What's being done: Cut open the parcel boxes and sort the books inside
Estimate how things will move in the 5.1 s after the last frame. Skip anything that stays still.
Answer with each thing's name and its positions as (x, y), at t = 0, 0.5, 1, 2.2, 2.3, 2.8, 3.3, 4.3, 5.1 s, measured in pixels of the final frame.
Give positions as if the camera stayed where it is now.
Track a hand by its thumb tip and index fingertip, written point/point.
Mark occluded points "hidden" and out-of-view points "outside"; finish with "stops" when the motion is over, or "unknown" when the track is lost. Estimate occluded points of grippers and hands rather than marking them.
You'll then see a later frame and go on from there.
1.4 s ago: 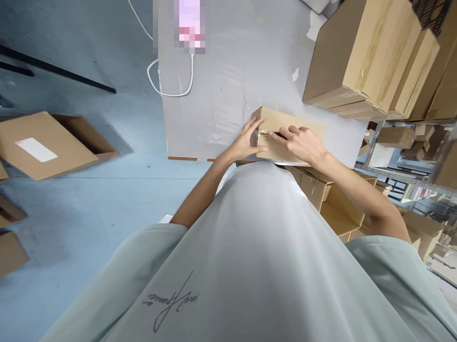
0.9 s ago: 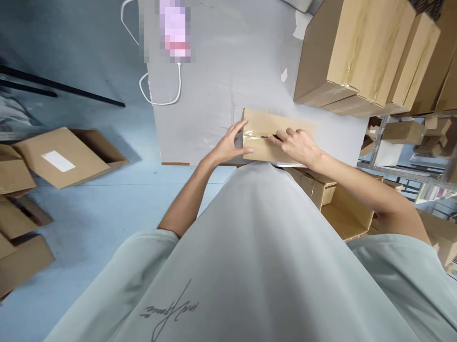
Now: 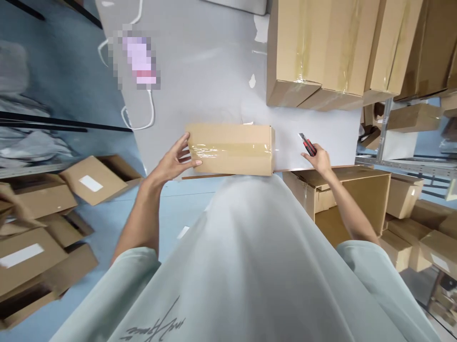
small taped cardboard box: (231, 149) (241, 149) (268, 145) (260, 146) (260, 146) (266, 150) (269, 148) (271, 147) (268, 143)
red and black utility knife: (308, 144) (290, 151) (304, 140) (243, 157) (240, 157) (257, 175) (256, 170) (314, 164) (305, 154)
left hand: (202, 163)/(189, 132) (203, 159)/(189, 134) (241, 144)/(238, 128) (239, 136)/(237, 128) (240, 137)/(238, 129) (243, 144)/(244, 135) (246, 139)/(246, 127) (255, 135)/(249, 118) (289, 153)/(295, 145)
right hand: (302, 153)/(305, 148) (280, 150)/(282, 151) (295, 145)/(301, 146) (250, 175)/(246, 153) (245, 176)/(243, 154) (263, 185)/(257, 166) (259, 182)/(261, 165) (308, 171)/(315, 157) (306, 161)/(306, 147)

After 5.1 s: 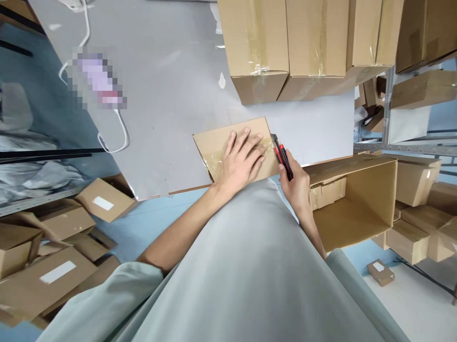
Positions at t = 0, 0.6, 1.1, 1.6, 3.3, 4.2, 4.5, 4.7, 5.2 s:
small taped cardboard box: (236, 150) (235, 151) (238, 153) (241, 154) (219, 151) (206, 155) (205, 153) (210, 152) (216, 152)
red and black utility knife: (282, 157) (277, 152) (279, 159) (281, 175) (260, 138) (191, 165) (180, 163) (182, 161) (267, 143)
left hand: (263, 158)/(269, 147) (262, 159)/(269, 147) (264, 159)/(268, 151) (266, 161)/(270, 152) (175, 156)/(177, 144) (186, 172)/(185, 157) (183, 172)/(184, 156) (184, 172)/(184, 155) (184, 170)/(180, 157)
right hand: (283, 165)/(283, 148) (281, 169)/(279, 148) (283, 184)/(280, 159) (282, 195)/(280, 170) (254, 150)/(260, 141) (196, 167)/(191, 158) (191, 164)/(185, 157) (192, 162)/(186, 156) (278, 146)/(267, 141)

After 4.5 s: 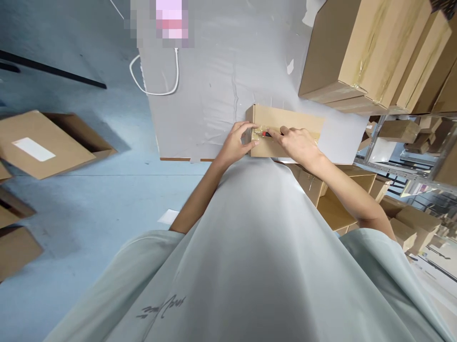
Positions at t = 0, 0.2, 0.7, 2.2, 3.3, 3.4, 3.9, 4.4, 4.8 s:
small taped cardboard box: (284, 132) (285, 132) (283, 132) (311, 132) (316, 133) (316, 134) (319, 138) (319, 139) (325, 143)
red and black utility knife: (270, 134) (271, 133) (324, 139) (339, 132) (302, 145) (303, 150) (302, 150) (299, 155) (309, 162)
left hand: (259, 142)/(258, 127) (258, 142)/(256, 127) (259, 140)/(251, 127) (284, 116)/(278, 112) (303, 122)/(301, 110) (304, 122)/(301, 110) (305, 127)/(303, 115) (305, 125)/(300, 114) (311, 130)/(306, 118)
right hand: (287, 138)/(270, 130) (287, 136)/(270, 129) (335, 143)/(322, 137) (334, 137)/(338, 124) (306, 162)/(307, 143) (306, 165)/(308, 145) (302, 166)/(305, 147) (305, 172)/(304, 152) (313, 176)/(311, 158)

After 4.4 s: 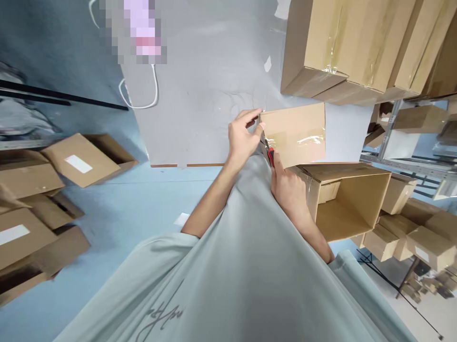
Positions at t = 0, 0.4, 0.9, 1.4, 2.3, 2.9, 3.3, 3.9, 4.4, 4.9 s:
small taped cardboard box: (291, 136) (298, 139) (297, 138) (296, 142) (262, 134) (259, 134) (258, 135) (256, 134) (262, 138) (262, 137)
red and black utility knife: (270, 155) (292, 161) (283, 154) (277, 170) (320, 141) (324, 141) (331, 146) (322, 141) (329, 165) (312, 139)
left hand: (269, 120)/(266, 109) (275, 126)/(273, 113) (275, 126)/(271, 115) (277, 129)/(274, 117) (225, 89)/(230, 97) (292, 115)/(294, 108) (296, 114)/(296, 109) (301, 116)/(298, 111) (303, 115)/(300, 105) (247, 131)/(221, 111)
right hand: (277, 174)/(277, 152) (287, 178)/(286, 158) (283, 176)/(281, 155) (281, 192)/(278, 172) (295, 151)/(293, 155) (296, 153)/(295, 152) (303, 159)/(303, 146) (295, 169)/(302, 144) (307, 178)/(312, 165) (304, 145)/(303, 143)

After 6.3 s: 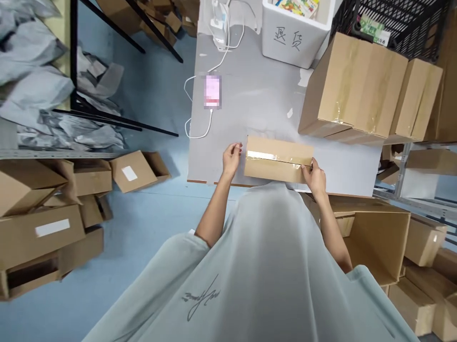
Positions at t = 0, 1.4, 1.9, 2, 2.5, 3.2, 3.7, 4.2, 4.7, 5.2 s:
small taped cardboard box: (278, 160) (280, 160) (280, 162) (278, 161) (280, 161) (282, 160) (284, 160) (287, 172) (287, 172) (281, 172)
black 365 book: hidden hidden (279, 163) (279, 163) (280, 161) (280, 163) (289, 162) (303, 154) (257, 142) (226, 149)
white packing sheet: hidden (278, 161) hidden hidden hidden hidden hidden hidden (299, 167) hidden
left hand: (238, 145)/(241, 146) (254, 180)/(243, 174) (266, 166)/(271, 155) (270, 167)/(276, 159) (284, 167)/(288, 158) (286, 164)/(286, 157) (283, 164)/(284, 158) (296, 163)/(270, 147) (236, 143)/(226, 126) (198, 152)/(201, 126)
right hand: (303, 166)/(310, 158) (307, 130)/(311, 138) (287, 169)/(286, 171) (281, 170)/(282, 172) (302, 173)/(298, 174) (300, 169)/(295, 170) (302, 171)/(295, 168) (316, 171)/(319, 149) (307, 165)/(304, 160) (297, 165)/(298, 152)

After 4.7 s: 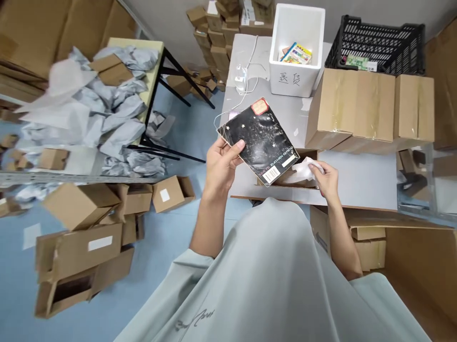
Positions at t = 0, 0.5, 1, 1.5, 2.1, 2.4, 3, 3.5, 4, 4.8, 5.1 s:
black 365 book: (260, 142) (237, 144) (287, 160) (284, 156) (276, 149) (279, 141) (281, 136) (279, 152) (264, 132) (275, 154) (274, 147)
left hand: (244, 141)/(239, 134) (218, 145)/(222, 133) (274, 174)/(281, 167) (266, 159)/(277, 156) (267, 151)/(260, 127) (258, 153)/(261, 151) (274, 161)/(275, 156) (247, 155)/(261, 159) (262, 156)/(264, 151) (254, 164)/(260, 167) (257, 160)/(260, 162)
right hand: (310, 166)/(309, 164) (296, 161)/(299, 153) (296, 164)/(295, 155) (290, 164)/(299, 153) (285, 160)/(286, 157) (287, 155)/(290, 154) (266, 156)/(276, 147) (294, 156)/(293, 156) (270, 159)/(274, 146) (286, 158)/(282, 157) (287, 157)/(292, 144)

